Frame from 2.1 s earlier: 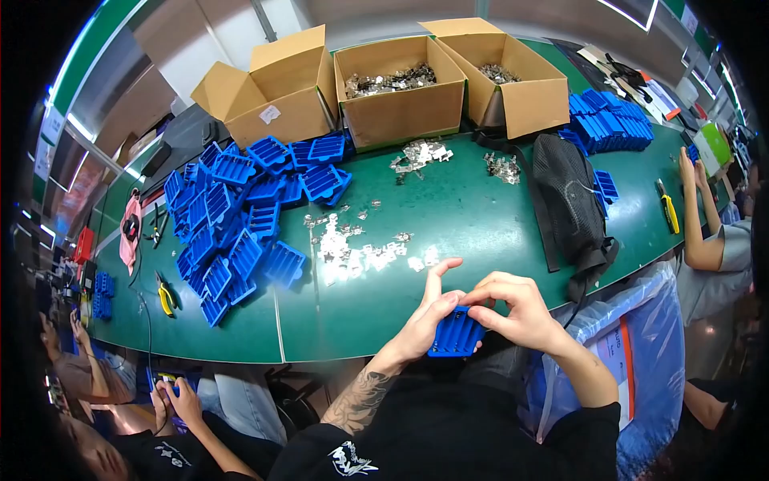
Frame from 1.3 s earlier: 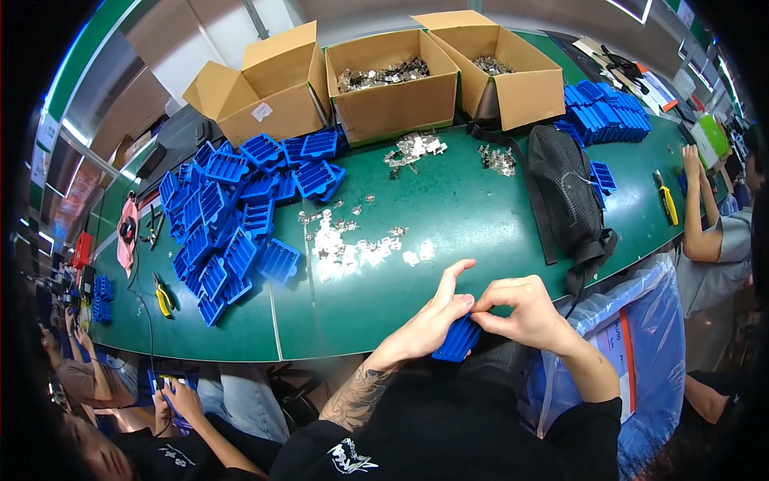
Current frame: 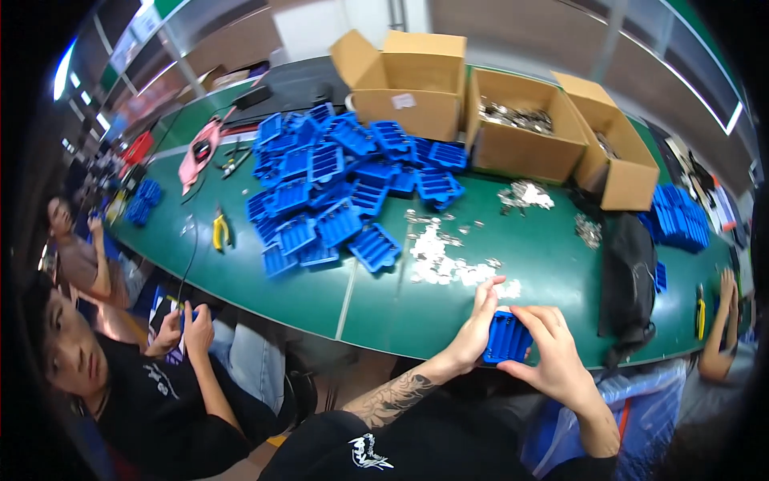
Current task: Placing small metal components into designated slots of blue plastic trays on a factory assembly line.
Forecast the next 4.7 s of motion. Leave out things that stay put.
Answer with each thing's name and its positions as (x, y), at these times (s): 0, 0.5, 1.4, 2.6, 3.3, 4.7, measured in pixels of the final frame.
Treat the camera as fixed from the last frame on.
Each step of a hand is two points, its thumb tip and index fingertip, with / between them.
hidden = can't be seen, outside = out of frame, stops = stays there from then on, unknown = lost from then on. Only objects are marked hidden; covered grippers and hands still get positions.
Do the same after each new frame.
blue plastic slotted tray: (507, 338) (428, 223) (366, 161) stops
blue plastic slotted tray: hidden hidden hidden (660, 304) (462, 337) (490, 337)
left hand: (487, 288)/(501, 278) (377, 278)/(398, 268) (407, 296)/(410, 278) (429, 301)/(428, 289) (433, 303)/(469, 293) (477, 310)/(506, 307)
right hand: (504, 366)/(516, 309) (421, 250)/(417, 197) (537, 233)/(530, 212) (672, 289)/(672, 287) (482, 325)/(480, 310) (512, 322)/(511, 309)

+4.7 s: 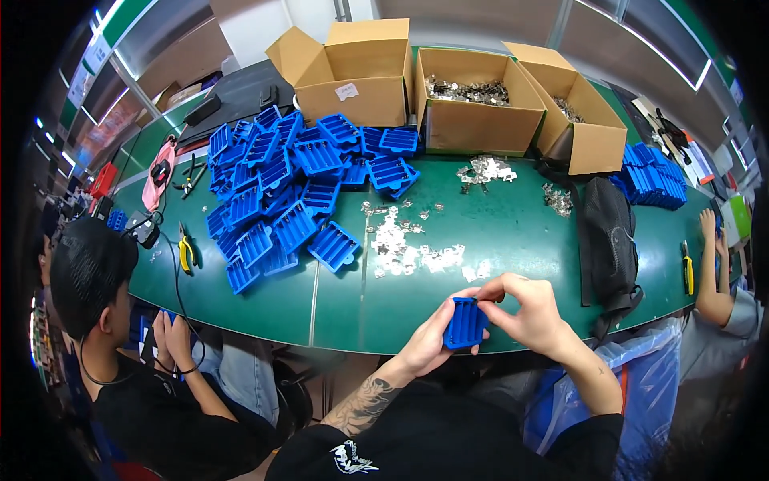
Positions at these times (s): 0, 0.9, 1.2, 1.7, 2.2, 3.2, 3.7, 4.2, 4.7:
blue plastic slotted tray: (465, 323) (483, 340) (482, 330) (482, 333) (480, 331) (458, 337) (457, 345) (456, 346) (482, 373)
left hand: (448, 297)/(480, 290) (479, 305)/(500, 320) (475, 294)/(498, 312) (477, 296)/(499, 310) (477, 300)/(497, 315) (450, 306)/(476, 297) (452, 312)/(471, 299) (444, 307)/(482, 328) (455, 323)/(506, 341)
right hand: (485, 306)/(482, 293) (489, 326)/(492, 309) (484, 312)/(490, 305) (492, 309)/(496, 306) (485, 312)/(490, 313) (463, 318)/(466, 296) (476, 314)/(470, 310) (471, 326)/(472, 318) (494, 347)/(493, 333)

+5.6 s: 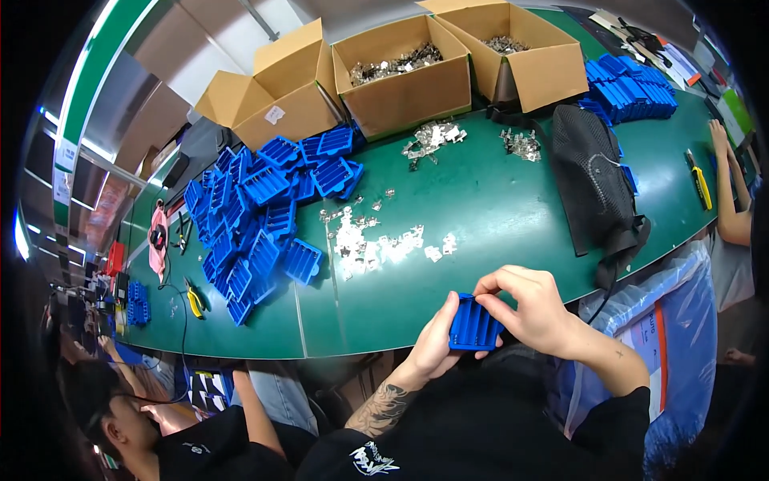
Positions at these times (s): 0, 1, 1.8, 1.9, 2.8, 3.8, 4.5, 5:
blue plastic slotted tray: (476, 323) (474, 331) (465, 310) (465, 309) (463, 302) (467, 310) (470, 320) (465, 320)
small metal contact plate: hidden hidden hidden (455, 133) (483, 281) (458, 285) hidden hidden
left hand: (450, 289)/(491, 303) (456, 294)/(491, 310) (432, 280)/(483, 275) (433, 278)/(484, 274) (430, 272)/(480, 267) (444, 279)/(487, 276) (450, 288)/(478, 266) (446, 291)/(476, 266)
right hand: (482, 301)/(484, 291) (477, 308)/(470, 297) (465, 142)/(459, 125) (463, 145)/(457, 133) (482, 290)/(478, 273) (475, 297)/(467, 283) (478, 305)/(465, 292) (476, 306)/(460, 291)

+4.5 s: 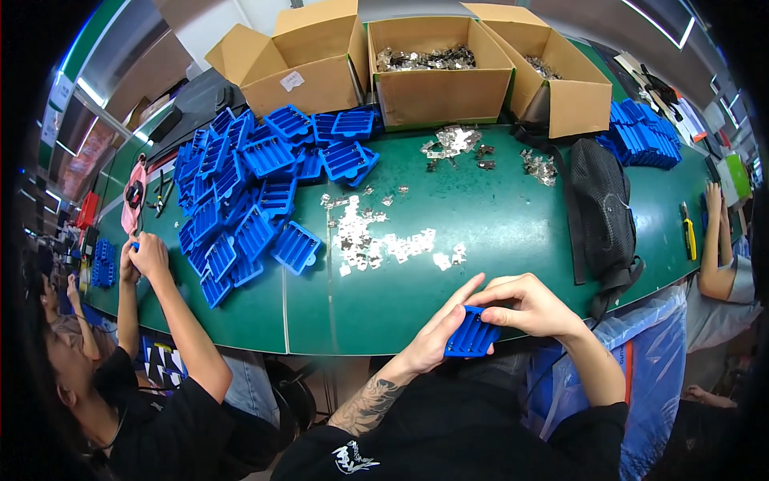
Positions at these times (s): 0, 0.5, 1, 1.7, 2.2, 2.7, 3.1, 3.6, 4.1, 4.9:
blue plastic slotted tray: (471, 333) (467, 333) (458, 329) (426, 305) (465, 320) (470, 322) (469, 321) (469, 325) (465, 319) (465, 319)
left hand: (458, 299)/(481, 279) (456, 303)/(480, 279) (428, 294)/(458, 270) (383, 278)/(426, 259) (437, 290)/(464, 272) (438, 288)/(475, 271) (434, 286)/(475, 270) (435, 292)/(466, 267) (433, 290)/(459, 265) unknown
right hand: (482, 320)/(470, 304) (480, 320)/(466, 303) (485, 308)/(468, 285) (483, 312)/(483, 305) (484, 311)/(494, 298) (484, 311)/(497, 302) (496, 305)/(503, 300) (490, 303)/(481, 287) (488, 297)/(492, 288) (493, 295)/(498, 290)

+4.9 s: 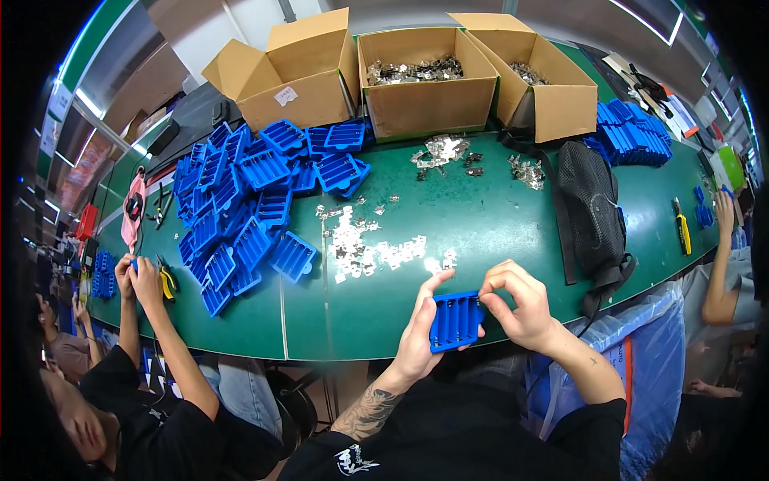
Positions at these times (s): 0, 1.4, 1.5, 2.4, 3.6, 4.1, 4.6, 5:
blue plastic slotted tray: (455, 321) (454, 327) (452, 326) (269, 243) (221, 257) stops
blue plastic slotted tray: hidden hidden hidden hidden (628, 189) (608, 169) (367, 326) (349, 323)
right hand: (483, 297)/(487, 292) (478, 312)/(465, 300) (475, 311)/(463, 300) (294, 216)/(295, 214) (622, 193)/(632, 178) (602, 204)/(617, 158) (400, 337)/(386, 304) (375, 255)/(374, 244)

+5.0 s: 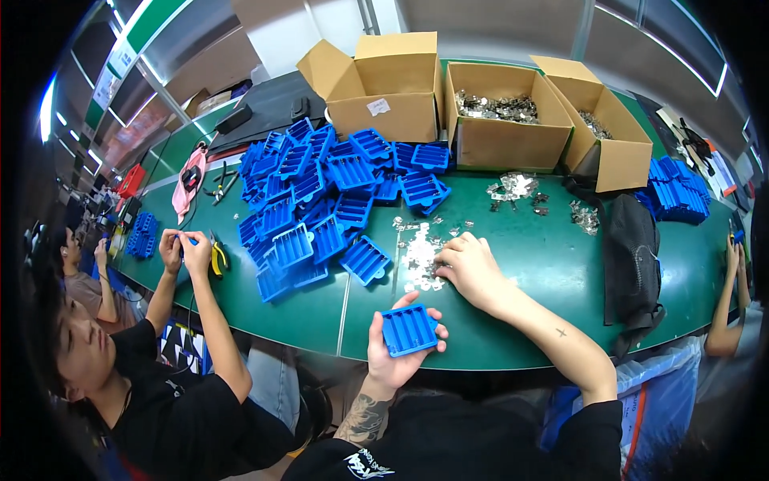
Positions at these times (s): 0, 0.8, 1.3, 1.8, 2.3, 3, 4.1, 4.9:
blue plastic slotted tray: (408, 331) (469, 336) (491, 349) (491, 355) (477, 336) (472, 330) (487, 339) (486, 357)
small metal contact plate: hidden hidden hidden hidden hidden (534, 218) (496, 315) hidden
left hand: (373, 309)/(416, 290) (441, 304)/(487, 298) (470, 315)/(513, 332) (476, 320)/(511, 332) (455, 304)/(493, 296) (442, 299)/(487, 294) (465, 305)/(507, 312) (479, 329)/(505, 309)
right hand: (439, 272)/(440, 262) (478, 328)/(475, 320) (500, 326)/(499, 319) (500, 335)/(500, 326) (515, 291)/(509, 281) (533, 222)/(539, 216) (505, 322)/(498, 309) (497, 340)/(485, 331)

